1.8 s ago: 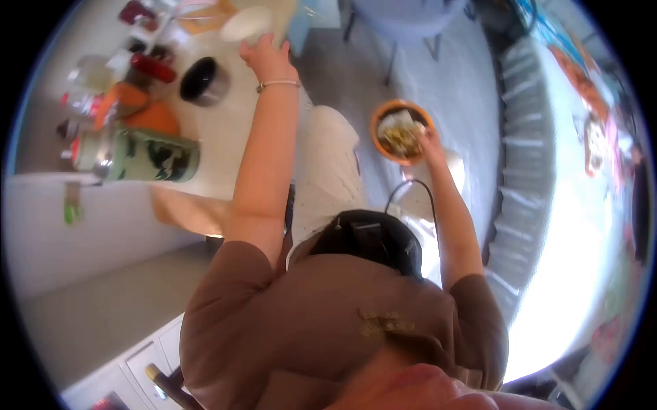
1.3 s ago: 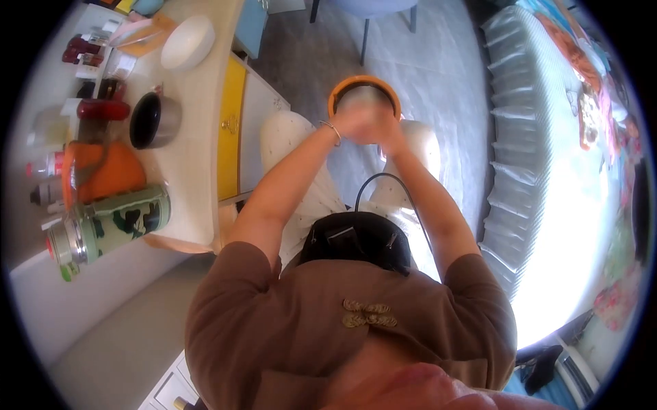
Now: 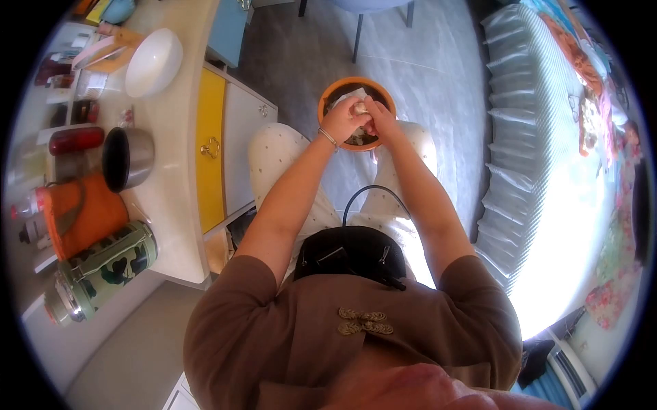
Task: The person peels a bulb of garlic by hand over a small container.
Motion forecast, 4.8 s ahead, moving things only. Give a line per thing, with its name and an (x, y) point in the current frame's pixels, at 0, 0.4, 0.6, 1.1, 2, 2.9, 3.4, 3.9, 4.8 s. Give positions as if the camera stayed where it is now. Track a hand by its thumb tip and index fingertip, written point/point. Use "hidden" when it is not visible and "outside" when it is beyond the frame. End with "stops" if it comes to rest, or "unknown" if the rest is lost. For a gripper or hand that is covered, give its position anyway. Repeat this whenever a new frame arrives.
left hand: (371, 116)/(365, 100) (354, 100)/(355, 107) (351, 99)/(353, 103) (357, 108)/(354, 103) (349, 103)/(346, 101) (361, 99)/(364, 103) (363, 106)/(365, 112) (360, 101)/(365, 111) (365, 105)/(370, 113)
right hand: (366, 101)/(361, 110) (362, 105)/(358, 97) (363, 106)/(361, 96) (363, 108)/(365, 98) (367, 109)/(363, 99) (372, 105)/(370, 96) (369, 105)/(364, 100) (370, 104)/(363, 100) (377, 105)/(371, 102)

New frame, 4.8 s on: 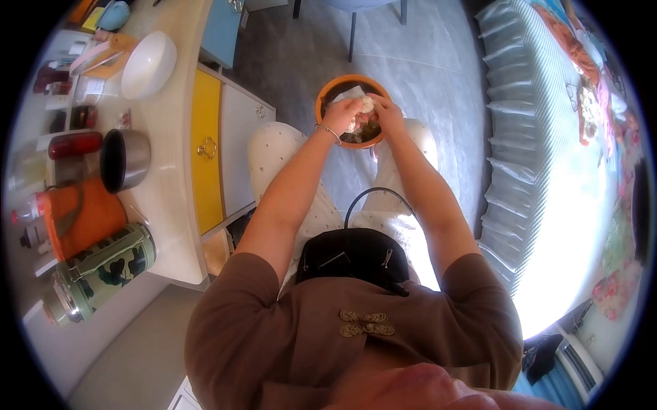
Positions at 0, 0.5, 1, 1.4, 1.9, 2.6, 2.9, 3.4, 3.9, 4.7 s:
left hand: (360, 100)/(366, 108) (355, 97)/(361, 104) (358, 100)/(362, 110) (357, 101)/(362, 111) (352, 99)/(359, 105) (350, 101)/(357, 108) (349, 100)/(357, 106) (351, 100)/(355, 107) (354, 104)/(357, 109) (364, 114)/(358, 106)

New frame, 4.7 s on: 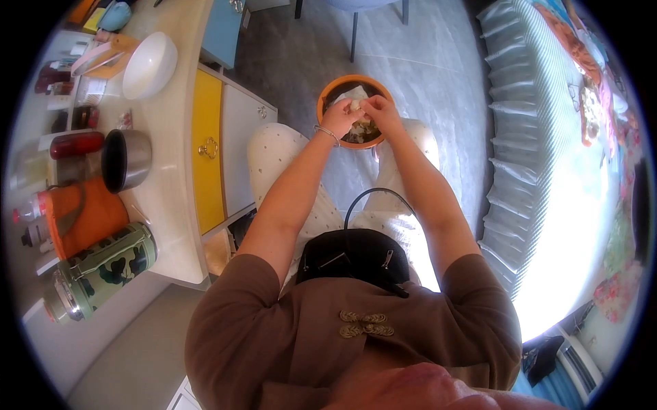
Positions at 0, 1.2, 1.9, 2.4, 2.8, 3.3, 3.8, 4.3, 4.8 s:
left hand: (366, 113)/(359, 105) (354, 106)/(347, 98) (363, 116)/(362, 109) (363, 117)/(367, 109) (358, 112)/(361, 107) (362, 116)/(366, 114) (364, 113)/(364, 110) (367, 118)/(365, 112) (361, 110)/(356, 100)

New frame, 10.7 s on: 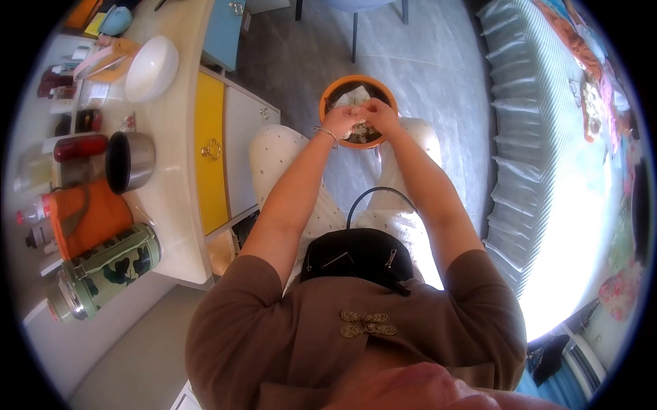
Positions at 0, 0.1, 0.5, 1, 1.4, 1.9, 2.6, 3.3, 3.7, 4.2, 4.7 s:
left hand: (363, 116)/(362, 114) (362, 116)/(362, 116) (362, 119)/(362, 115) (358, 115)/(358, 109) (365, 114)/(362, 107) (368, 118)/(365, 110) (363, 116)/(363, 114) (366, 119)/(362, 110) (365, 125)/(360, 105) (358, 120)/(350, 103) (360, 113)/(361, 108)
right hand: (357, 109)/(361, 111) (359, 106)/(361, 110) (363, 104)/(362, 109) (366, 103)/(365, 105) (363, 101)/(358, 101) (367, 100)/(362, 104) (359, 105)/(359, 105) (370, 99)/(368, 104) (368, 103)/(368, 105) (363, 107)/(365, 107) (370, 106)/(371, 108)

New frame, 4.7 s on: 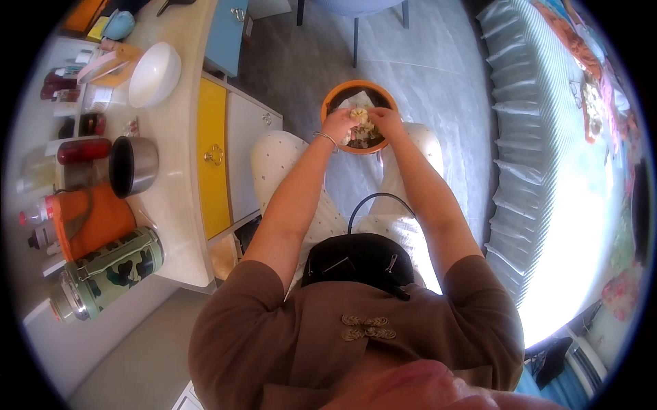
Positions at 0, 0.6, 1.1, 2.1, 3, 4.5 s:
left hand: (360, 118)/(361, 113) (352, 108)/(356, 117) (356, 112)/(360, 118) (357, 107)/(363, 117) (336, 100)/(346, 101) (352, 107)/(355, 113)
right hand: (370, 112)/(371, 114) (361, 109)/(357, 105) (365, 107)/(363, 108) (359, 114)/(360, 111) (348, 128)/(354, 119) (358, 119)/(361, 114)

